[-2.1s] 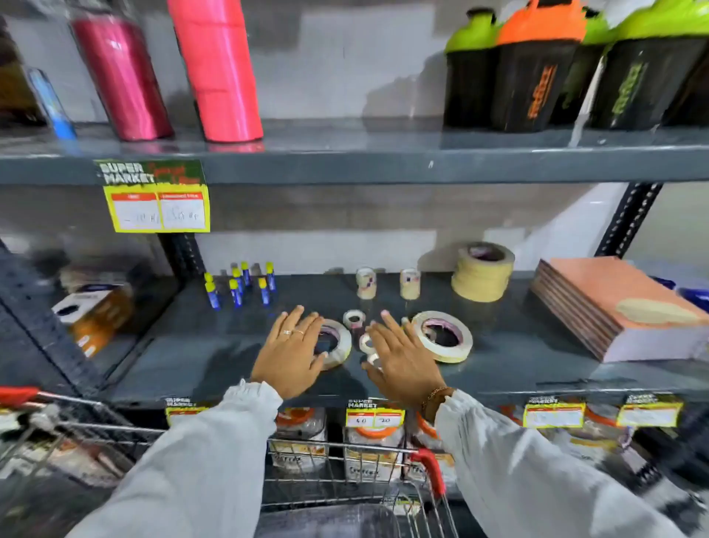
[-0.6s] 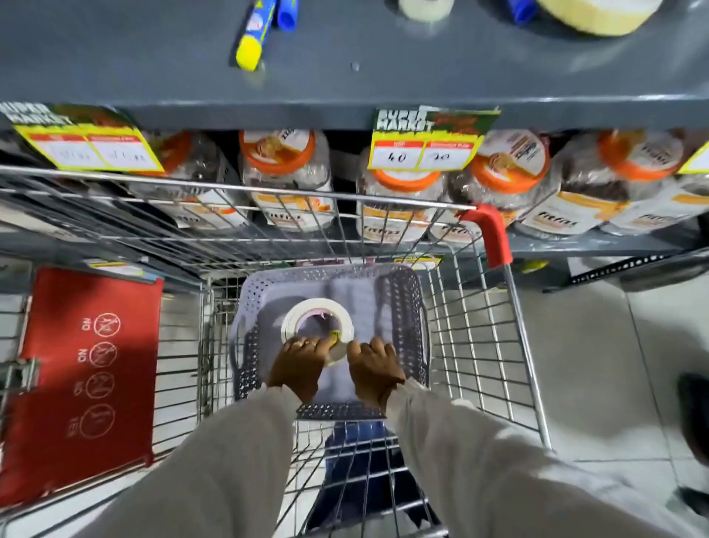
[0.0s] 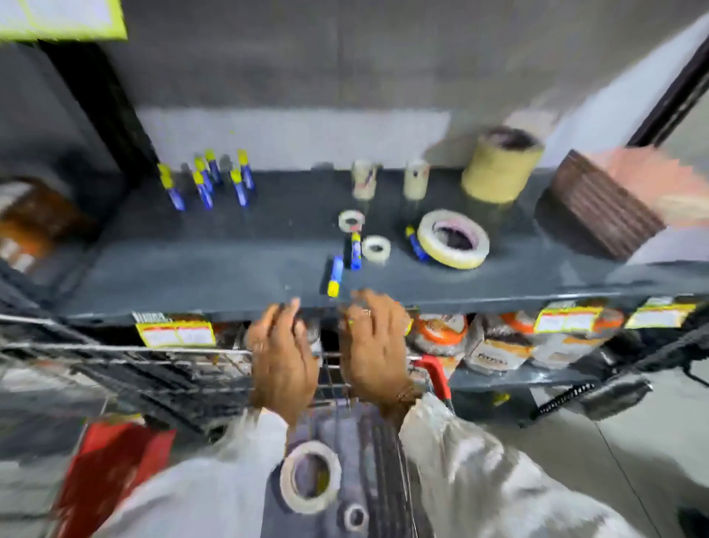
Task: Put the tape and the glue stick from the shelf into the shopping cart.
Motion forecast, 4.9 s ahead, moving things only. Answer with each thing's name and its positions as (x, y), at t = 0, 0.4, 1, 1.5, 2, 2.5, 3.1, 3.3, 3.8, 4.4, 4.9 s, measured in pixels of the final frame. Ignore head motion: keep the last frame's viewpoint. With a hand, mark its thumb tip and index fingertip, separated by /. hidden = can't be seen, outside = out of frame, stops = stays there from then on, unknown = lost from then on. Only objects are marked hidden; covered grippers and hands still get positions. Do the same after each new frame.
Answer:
small clear tape roll: (377, 249) (371, 246) (375, 249) (358, 315) (356, 415) (354, 509) stops
small clear tape roll: (351, 221) (351, 221) (351, 221) (351, 221) (351, 221) (351, 221) (351, 221) (361, 236) (289, 367) hidden hidden
small clear tape roll: (440, 239) (440, 239) (440, 239) (440, 239) hidden hidden hidden hidden hidden (348, 491) hidden
blue glue stick with yellow cap: (335, 276) (327, 293) (314, 321) (303, 346) (309, 422) (316, 514) stops
blue glue stick with yellow cap: (356, 251) (356, 251) (362, 242) (315, 325) (326, 535) (303, 523) stops
blue glue stick with yellow cap: (415, 243) (415, 243) (415, 243) (415, 243) (415, 243) (415, 243) (404, 242) (400, 242) (339, 383) hidden hidden
left hand: (299, 308)/(297, 283) (355, 279)/(343, 243) (360, 250)/(350, 251) (320, 339)/(310, 329) (330, 531)/outside (286, 401)/(288, 389) (359, 238)/(351, 215) (359, 239)/(353, 230) (306, 384)/(286, 366) (307, 489)/(309, 445) (356, 252)/(353, 226)
right hand: (355, 307)/(356, 295) (374, 250)/(375, 230) (379, 254)/(388, 240) (353, 333)/(362, 323) (360, 498)/(372, 474) (323, 368)/(311, 357) (409, 234)/(419, 223) (408, 233)/(415, 234) (339, 396)/(336, 384) (349, 476)/(345, 468) (413, 243)/(422, 222)

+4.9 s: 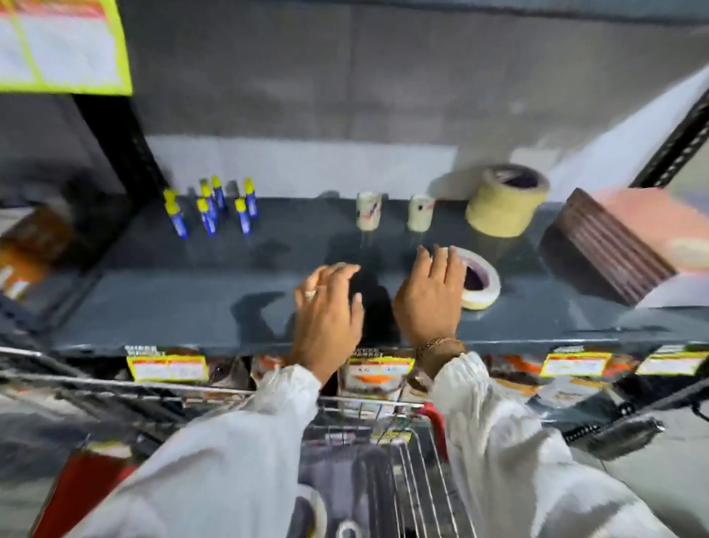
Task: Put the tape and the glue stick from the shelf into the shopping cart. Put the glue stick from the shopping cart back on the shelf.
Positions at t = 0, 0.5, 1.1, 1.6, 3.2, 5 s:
large masking tape roll: (472, 278) (464, 271) (334, 443) (353, 492) (330, 476) (330, 476)
blue glue stick with yellow cap: outside outside outside outside (204, 229) hidden
blue glue stick with yellow cap: outside outside outside outside (152, 236) hidden
left hand: (355, 293)/(352, 266) (434, 296)/(412, 246) (295, 488)/(278, 468) outside/(296, 512) (153, 231)/(133, 210) outside/(256, 515)
right hand: (414, 282)/(424, 261) (460, 294)/(461, 270) (330, 496)/(324, 489) outside (222, 240)/(222, 226) outside

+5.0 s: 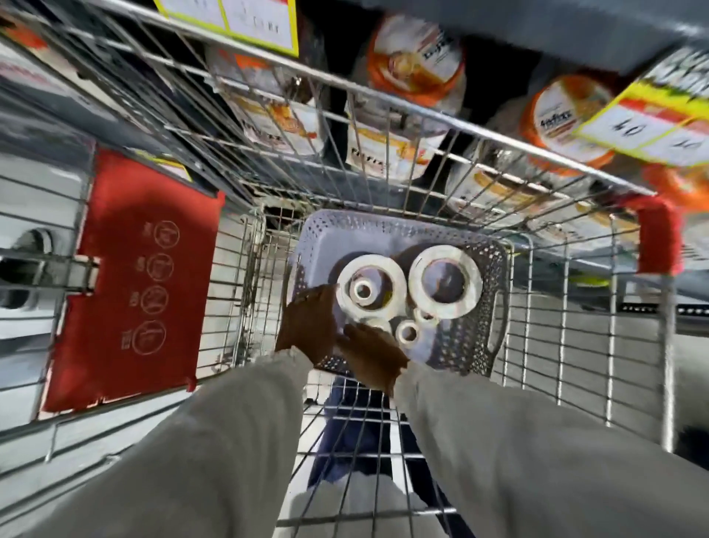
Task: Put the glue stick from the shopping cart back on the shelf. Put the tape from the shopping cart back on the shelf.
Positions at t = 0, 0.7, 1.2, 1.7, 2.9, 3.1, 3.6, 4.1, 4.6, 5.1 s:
large masking tape roll: (371, 288) (371, 288) (371, 288) (371, 288) (371, 288) (372, 295) (352, 274) (503, 204) hidden outside
large masking tape roll: (444, 282) (444, 282) (444, 282) (444, 282) (444, 282) (453, 288) (436, 278) outside outside outside
left hand: (328, 306)/(332, 283) outside outside outside (371, 363)/(385, 338) (368, 344)/(370, 320) (354, 304)/(358, 286) (499, 250)/(484, 181) outside outside
right hand: (342, 346)/(335, 337) outside outside outside (403, 344)/(410, 326) (417, 322)/(422, 301) (403, 311)/(411, 301) (687, 89)/(679, 77) outside outside

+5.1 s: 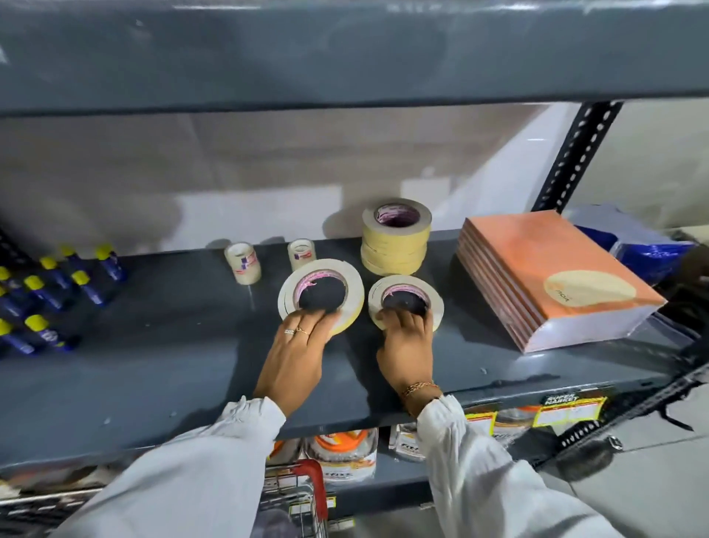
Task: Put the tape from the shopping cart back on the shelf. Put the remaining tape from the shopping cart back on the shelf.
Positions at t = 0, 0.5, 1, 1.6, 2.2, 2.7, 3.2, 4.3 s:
large masking tape roll: (321, 296) (365, 293) (406, 299) (406, 299) (401, 302) stops
small clear tape roll: outside outside outside outside outside outside hidden (93, 393)
small clear tape roll: outside outside outside outside outside hidden hidden (213, 367)
left hand: (311, 341)/(333, 309) (348, 332)/(373, 304) (389, 353)/(413, 319) (394, 328)/(419, 299) (224, 501)/(220, 481) unknown
right hand: (391, 352)/(383, 324) (418, 324)/(426, 298) (431, 320)/(452, 300) (426, 318)/(445, 300) (229, 469)/(244, 432) unknown

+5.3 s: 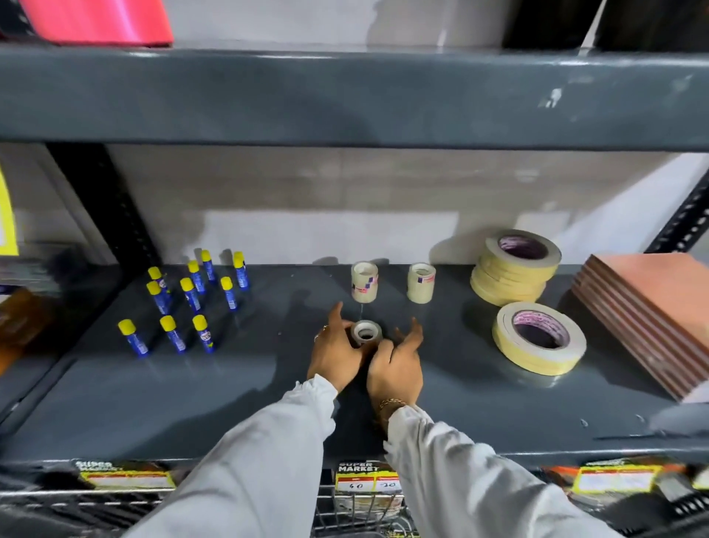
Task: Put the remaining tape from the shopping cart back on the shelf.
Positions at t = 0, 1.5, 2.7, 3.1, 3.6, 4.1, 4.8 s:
small clear tape roll: hidden hidden (296, 363) (303, 353) (364, 316) (367, 317) (370, 318)
small clear tape roll: hidden hidden (358, 357) (364, 327) hidden hidden hidden
left hand: (374, 339)/(337, 299) outside (307, 382)/(274, 344) (318, 361)/(281, 340) (377, 323)/(372, 319) (357, 305)/(378, 313) (357, 304)/(381, 314)
right hand: (387, 344)/(414, 316) outside (345, 368)/(368, 339) (354, 334)/(389, 303) (388, 320)/(398, 303) (380, 321)/(381, 304) (377, 317)/(370, 307)

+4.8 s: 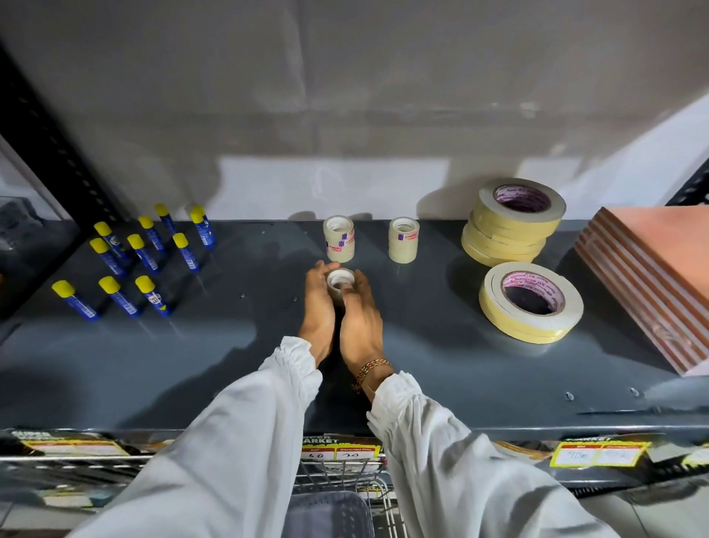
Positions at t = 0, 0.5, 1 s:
left hand: (325, 265)/(351, 276) (298, 273)/(282, 275) (510, 271)/(483, 257)
right hand: (344, 280)/(341, 268) (377, 300)/(385, 274) (549, 289)/(540, 280)

